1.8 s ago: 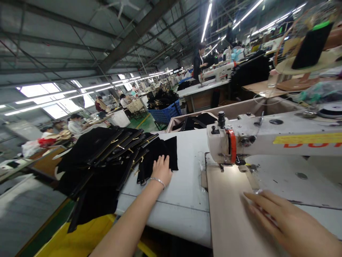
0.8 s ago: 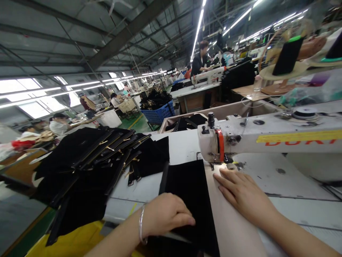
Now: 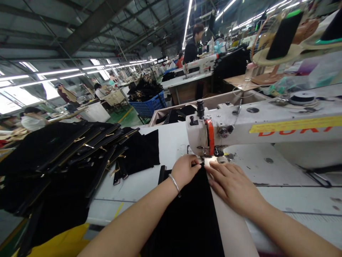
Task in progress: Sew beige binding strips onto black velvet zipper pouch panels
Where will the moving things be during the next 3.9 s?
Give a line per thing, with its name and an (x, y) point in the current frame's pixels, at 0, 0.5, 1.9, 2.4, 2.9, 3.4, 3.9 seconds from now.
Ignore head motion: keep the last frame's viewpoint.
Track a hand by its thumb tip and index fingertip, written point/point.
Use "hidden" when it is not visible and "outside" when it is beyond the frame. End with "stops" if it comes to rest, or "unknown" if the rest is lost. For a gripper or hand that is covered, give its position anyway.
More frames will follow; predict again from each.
black velvet zipper panel: (188, 214) (191, 214) (187, 199) (186, 201) (184, 178) (183, 164) (180, 151)
beige rounded strip: (229, 221) (229, 220) hidden hidden (221, 185) (218, 175) (215, 167)
left hand: (200, 166)/(200, 166) (200, 162)/(201, 163) outside/(216, 247) (213, 227)/(219, 202) (209, 221)/(215, 212) (204, 202)/(211, 200) (201, 180)/(208, 179)

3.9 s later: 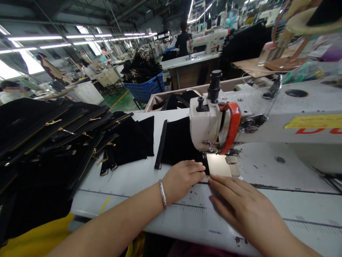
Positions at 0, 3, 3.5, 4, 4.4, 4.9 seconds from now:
stack of beige strips: hidden hidden hidden outside (308, 183) outside

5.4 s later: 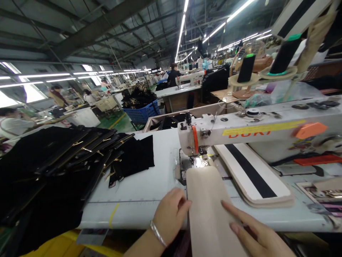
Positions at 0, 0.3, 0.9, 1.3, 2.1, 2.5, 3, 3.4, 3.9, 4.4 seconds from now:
beige rounded strip: (211, 211) (206, 206) (204, 201) (203, 202) (201, 197) (200, 197) (204, 204) (208, 207) (213, 206) (214, 208)
black velvet zipper panel: (135, 157) (135, 157) (135, 157) (135, 157) (135, 157) (137, 155) (160, 192) (171, 204) (182, 204) (183, 204)
left hand: (192, 204)/(190, 205) (195, 185)/(198, 174) (196, 185)/(197, 171) (194, 181)/(198, 170) (168, 166)/(171, 159) (133, 158)/(139, 151) (162, 165)/(162, 158) (180, 166)/(182, 167) (189, 165)/(188, 166) (189, 163)/(188, 164)
right hand: (228, 219)/(220, 201) (217, 200)/(212, 190) (218, 203)/(212, 192) (217, 200)/(211, 189) (213, 197)/(209, 186) (199, 183)/(194, 170) (199, 181)/(193, 169) (200, 180)/(195, 169) (197, 182)/(194, 167) (196, 183)/(194, 166)

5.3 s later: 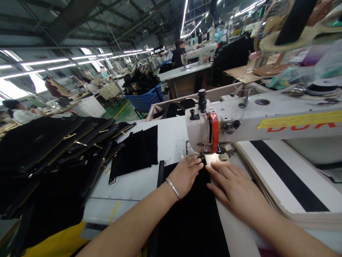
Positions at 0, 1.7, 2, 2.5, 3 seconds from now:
beige rounded strip: (232, 221) hidden (219, 176) (216, 166) (213, 159)
black velvet zipper panel: (191, 213) (183, 175) (182, 166) (180, 152) (178, 140)
left hand: (199, 175)/(205, 169) (210, 228)/(217, 216) (207, 211)/(212, 208) (202, 186)/(207, 184) (199, 167)/(204, 166)

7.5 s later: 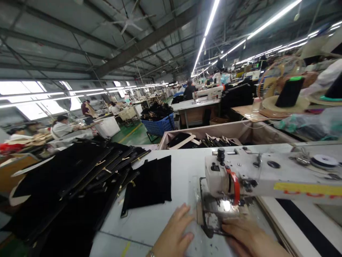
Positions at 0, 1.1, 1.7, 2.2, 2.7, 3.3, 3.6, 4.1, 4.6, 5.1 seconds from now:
beige strip with black and white striped face: (305, 228) (323, 232) outside outside outside outside outside outside outside outside
black velvet zipper panel: (147, 185) (147, 185) (147, 185) (147, 185) (147, 185) (147, 185) (149, 209) (175, 240) outside (182, 253)
left hand: (191, 235)/(197, 217) (186, 238)/(191, 227) outside/(235, 243) (228, 238)/(231, 222) (228, 236)/(232, 221) (156, 202)/(163, 194) (162, 217)/(169, 204) (176, 189)/(174, 185) (215, 207)/(216, 203) (196, 193)/(194, 190)

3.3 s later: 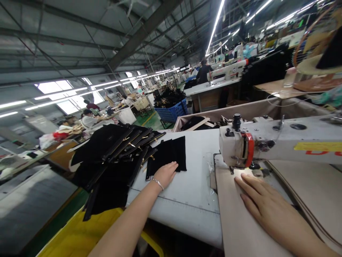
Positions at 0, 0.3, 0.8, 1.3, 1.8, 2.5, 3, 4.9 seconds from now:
beige strip with black and white striped face: (242, 218) (243, 217) (249, 224) (257, 233) (254, 228) (275, 245) (272, 243) (256, 203)
black velvet zipper panel: (165, 157) (169, 170) (191, 198) (205, 215) (197, 201) (225, 222) (224, 220) (219, 195)
left hand: (173, 171)/(179, 165) (179, 176)/(185, 167) (190, 161)/(189, 159) (228, 175)/(229, 173) (210, 161)/(208, 159) (228, 174)/(229, 173) (230, 188)/(236, 182) (235, 203)/(243, 189)
right hand: (243, 199)/(238, 180) (244, 198)/(236, 181) (245, 197)/(236, 181) (246, 196)/(237, 180) (246, 195)/(238, 178) (243, 198)/(237, 178) (243, 198)/(238, 180) (269, 255)/(252, 232)

